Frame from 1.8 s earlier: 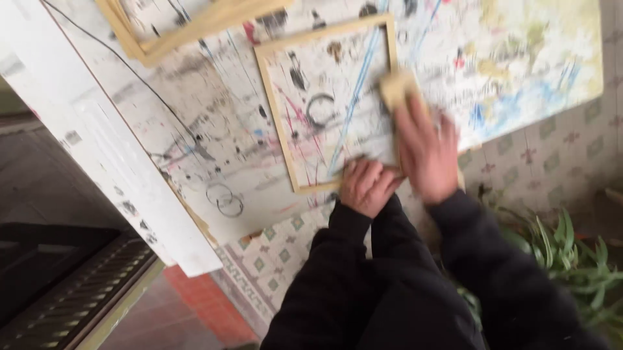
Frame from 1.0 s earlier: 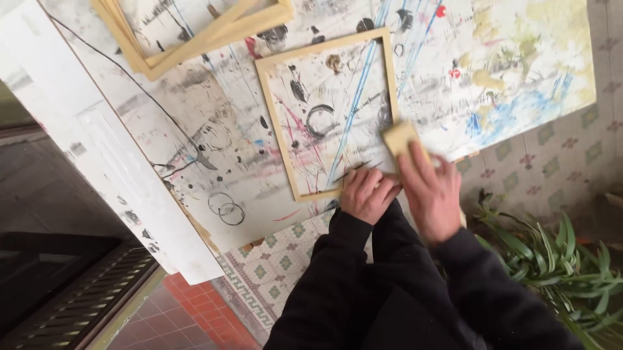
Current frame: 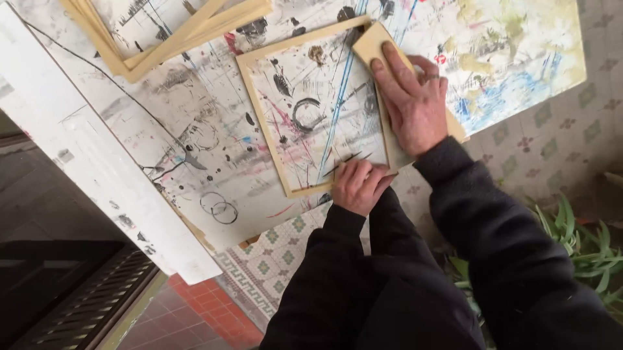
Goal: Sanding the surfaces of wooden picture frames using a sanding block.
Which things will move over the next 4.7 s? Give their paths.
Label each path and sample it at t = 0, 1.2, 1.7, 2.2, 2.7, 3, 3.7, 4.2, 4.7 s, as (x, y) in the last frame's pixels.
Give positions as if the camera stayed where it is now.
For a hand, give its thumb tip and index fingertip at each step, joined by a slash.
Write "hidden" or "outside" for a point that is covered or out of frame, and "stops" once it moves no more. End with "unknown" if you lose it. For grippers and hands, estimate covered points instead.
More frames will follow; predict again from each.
wooden sanding block: (401, 80) (398, 73) (402, 122) (412, 166) (408, 124) (414, 174) (400, 120) (407, 167) (488, 135)
light wooden picture frame: (315, 107) (314, 102) (311, 98) (319, 104) (325, 96) (320, 104) (312, 106) stops
left hand: (392, 172)/(384, 167) (391, 174)/(376, 175) (391, 167)/(376, 171) (391, 170)/(378, 172) (394, 172)/(381, 173) (392, 172)/(377, 174) (387, 173)/(374, 175) (389, 171)/(373, 172) (330, 97)/(317, 59)
right hand: (390, 100)/(381, 68) (383, 97)/(377, 70) (393, 139)/(383, 109) (394, 170)/(389, 145) (393, 132)/(387, 110) (397, 176)/(393, 153) (396, 139)/(381, 106) (392, 180)/(388, 156) (469, 148)/(477, 118)

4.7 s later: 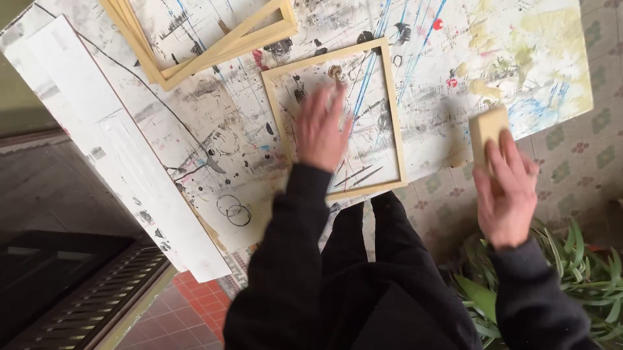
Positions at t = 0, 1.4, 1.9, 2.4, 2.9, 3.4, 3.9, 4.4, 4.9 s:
wooden sanding block: (495, 160) (428, 114) (429, 186) (431, 131) (423, 137) (430, 133) (427, 162) (426, 115) (429, 179)
light wooden picture frame: (335, 121) (336, 118) (337, 126) (341, 123) (332, 124) (339, 130) (341, 137) (336, 127) (335, 131)
left hand: (349, 117)/(340, 82) (406, 185)/(401, 180) (404, 185)/(403, 178) (407, 185)/(401, 181) (403, 185)/(397, 180) (404, 187)/(398, 184) (405, 187)/(398, 186) (404, 188)/(398, 186) (403, 189)/(391, 186)
right hand: (478, 171)/(486, 144) (416, 127)/(412, 95) (417, 187)/(415, 164) (420, 141)/(415, 111) (411, 147)/(407, 121) (412, 142)/(413, 114) (407, 164)/(412, 142) (415, 139)/(413, 111) (419, 188)/(408, 161)

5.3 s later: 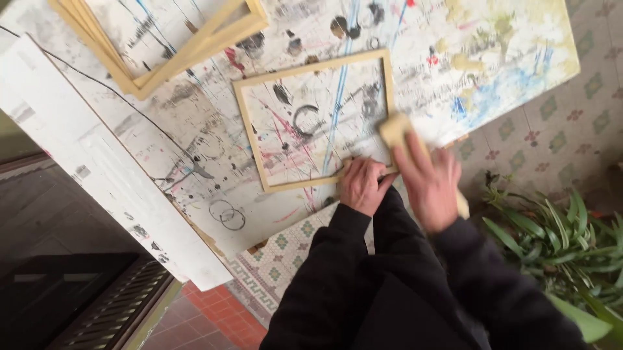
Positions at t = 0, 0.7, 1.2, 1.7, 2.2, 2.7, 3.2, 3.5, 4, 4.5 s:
wooden sanding block: (419, 160) (409, 122) (416, 172) (476, 147) (445, 127) (415, 67) (403, 78) (410, 92) (409, 69) (413, 141)
light wooden picture frame: (320, 120) (317, 118) (321, 122) (320, 119) (335, 109) (331, 101) (325, 99) (333, 101) (332, 98) (329, 105)
left hand: (395, 175)/(382, 173) (394, 174)/(381, 172) (396, 174)/(382, 173) (331, 76)/(325, 45) (308, 131)/(286, 113) (400, 177)/(394, 168) (397, 171)/(391, 167) (402, 172)/(396, 168) (399, 174)/(391, 170) (395, 172)/(389, 169)
right hand: (410, 169)/(396, 146) (399, 137)/(389, 109) (401, 178)/(394, 153) (460, 159)/(465, 129) (430, 137)/(433, 108) (399, 78)/(391, 47) (394, 94)/(388, 65) (397, 92)/(391, 66) (399, 90)/(392, 60) (403, 149)/(391, 124)

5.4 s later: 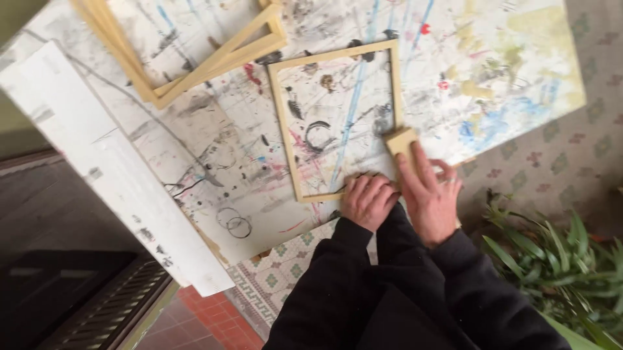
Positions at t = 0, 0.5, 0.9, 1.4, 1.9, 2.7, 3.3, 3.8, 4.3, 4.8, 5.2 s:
wooden sanding block: (419, 172) (413, 120) (415, 132) (411, 95) (413, 137) (411, 140) (417, 175) (412, 108) (407, 92) (455, 114) (480, 165)
light wooden picture frame: (341, 122) (340, 119) (340, 118) (334, 118) (333, 115) (327, 113) (336, 115) (337, 113) (333, 108) (331, 126) (349, 127)
left hand: (395, 190)/(390, 187) (399, 189)/(393, 186) (398, 189)/(392, 185) (394, 191)/(387, 187) (393, 185)/(386, 180) (390, 183)/(382, 180) (391, 184)/(384, 183) (395, 187)/(391, 182) (394, 184)/(388, 179) (384, 172)/(371, 152) (300, 83)/(302, 66)
right hand: (400, 177)/(397, 150) (399, 123)/(397, 95) (401, 133)/(398, 109) (397, 98)/(394, 71) (403, 146)/(394, 120) (401, 155)/(392, 128) (401, 178)/(393, 152) (401, 111)/(395, 91) (393, 96)/(388, 72) (432, 125)/(439, 91) (463, 177)/(473, 146)

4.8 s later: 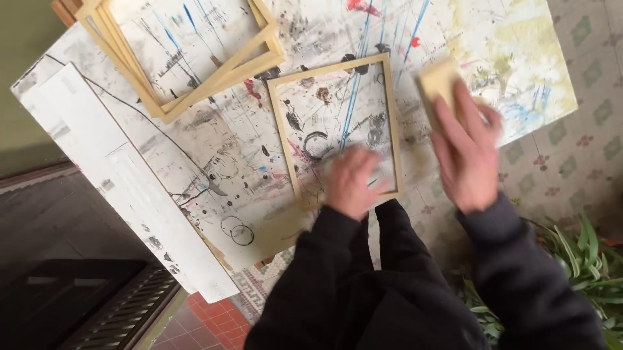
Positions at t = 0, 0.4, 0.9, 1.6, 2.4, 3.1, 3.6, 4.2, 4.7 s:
wooden sanding block: (456, 120) (484, 169) (420, 139) (420, 183) (415, 152) (418, 189) (410, 141) (409, 178) (415, 177)
light wooden picture frame: (336, 132) (353, 133) (325, 138) (328, 135) (326, 130) (326, 137) (323, 134) (316, 137) (323, 136)
left hand: (388, 177)/(375, 157) (305, 92)/(306, 76) (393, 193)/(378, 173) (395, 189)/(385, 182) (392, 185)/(382, 181) (394, 186)/(384, 182) (391, 189)/(381, 186) stops
right hand: (434, 130)/(439, 98) (468, 180)/(476, 150) (406, 148)/(398, 122) (407, 194)/(399, 170) (399, 165)/(393, 141) (407, 190)/(399, 167) (400, 147)/(394, 125) (400, 188)/(388, 163) (399, 181)/(393, 160)

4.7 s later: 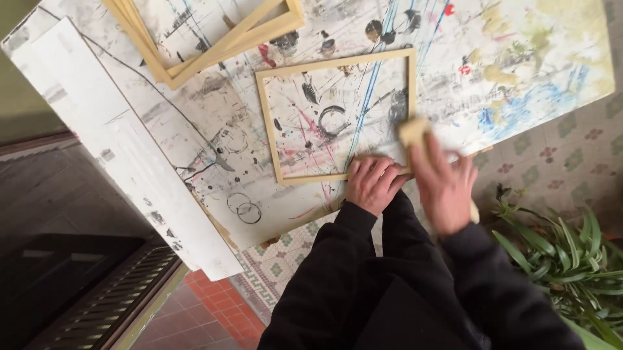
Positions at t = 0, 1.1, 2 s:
wooden sanding block: (433, 165) (433, 175) (565, 185)
light wooden picture frame: (340, 117) (337, 120) (343, 143)
left hand: (403, 174)/(395, 169) (406, 177)/(395, 172) (412, 208)/(415, 196)
right hand: (416, 169)/(412, 146) (420, 174)/(414, 150) (542, 188)/(570, 159)

